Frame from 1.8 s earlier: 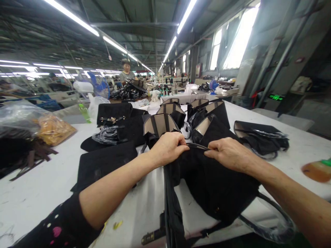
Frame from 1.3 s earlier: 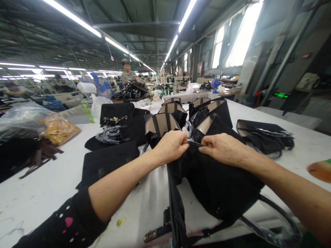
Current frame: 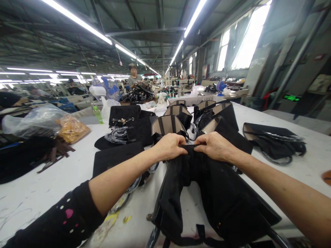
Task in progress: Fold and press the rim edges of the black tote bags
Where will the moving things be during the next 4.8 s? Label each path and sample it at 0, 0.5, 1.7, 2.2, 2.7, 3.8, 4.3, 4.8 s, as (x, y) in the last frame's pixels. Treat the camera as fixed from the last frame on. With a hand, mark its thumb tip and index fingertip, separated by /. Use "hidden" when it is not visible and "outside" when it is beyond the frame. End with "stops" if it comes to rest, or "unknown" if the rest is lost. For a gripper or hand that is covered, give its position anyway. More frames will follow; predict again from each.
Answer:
black tote bag with tan interior: (209, 189) (213, 191) (177, 197) (183, 211) (188, 212) (239, 224) (229, 221) (202, 202)
left hand: (188, 153)/(185, 150) (194, 148)/(189, 149) (191, 163)/(192, 158) (167, 171)/(175, 168) (178, 168)/(183, 165) (161, 186)/(157, 171) (167, 229)/(169, 191) (162, 222)/(161, 206)
right hand: (196, 148)/(195, 150) (197, 149)/(197, 149) (229, 221)/(209, 201) unknown

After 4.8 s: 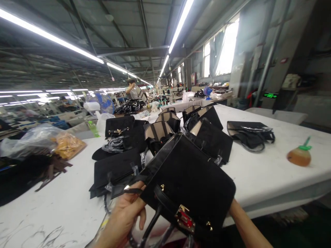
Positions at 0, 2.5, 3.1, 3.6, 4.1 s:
black tote bag with tan interior: (187, 186) (203, 192) (199, 192) (199, 186) (196, 181)
left hand: (154, 197)/(154, 190) (163, 193)/(174, 185) (168, 183)/(172, 176) (171, 171)/(173, 173) (172, 168)/(178, 164)

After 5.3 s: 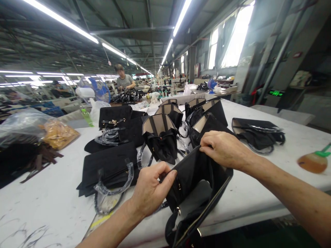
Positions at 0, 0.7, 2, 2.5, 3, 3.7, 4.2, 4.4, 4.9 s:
black tote bag with tan interior: (199, 187) (197, 191) (189, 186) (208, 179) (227, 178) (224, 176) (224, 175) stops
left hand: (175, 173)/(170, 181) (191, 160)/(189, 163) (175, 147)/(173, 147) (188, 154)/(207, 139) (216, 145)/(211, 142) (216, 140)/(210, 140) (216, 138)/(210, 138) stops
right hand: (202, 147)/(206, 152) (202, 149)/(207, 153) (213, 190)/(208, 158) (241, 201)/(238, 167) (263, 179)/(247, 159) (250, 157)/(250, 153) (247, 152)/(249, 152) (247, 150)/(249, 154) (227, 142)/(233, 148)

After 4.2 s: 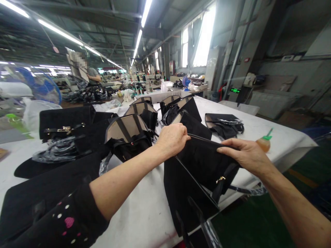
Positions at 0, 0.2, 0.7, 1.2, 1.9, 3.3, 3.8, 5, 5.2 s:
black tote bag with tan interior: (199, 176) (198, 175) (199, 173) (203, 177) (202, 178) (198, 179) (192, 180) (185, 182) (185, 183)
left hand: (190, 138)/(184, 139) (190, 137)/(184, 139) (190, 135)/(184, 137) (184, 150)/(182, 136) (183, 146)/(179, 145) (164, 154)/(166, 148) (170, 155)/(168, 147) stops
right hand: (218, 149)/(219, 148) (217, 147)/(219, 150) (200, 141)/(206, 145) (194, 142)/(202, 146) (195, 142)/(204, 147) (190, 143)/(191, 146) (189, 140)/(191, 145) (175, 142)/(178, 145) (176, 141)/(180, 144)

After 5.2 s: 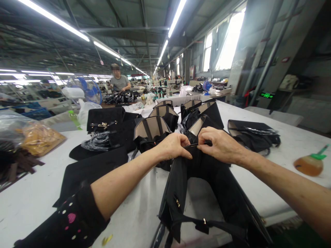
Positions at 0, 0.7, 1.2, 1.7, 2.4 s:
black tote bag with tan interior: (208, 189) (206, 187) (213, 189) stops
left hand: (193, 158)/(189, 151) (192, 152)/(187, 150) (196, 150)/(192, 149) (199, 148)/(193, 149) (192, 152)/(189, 153)

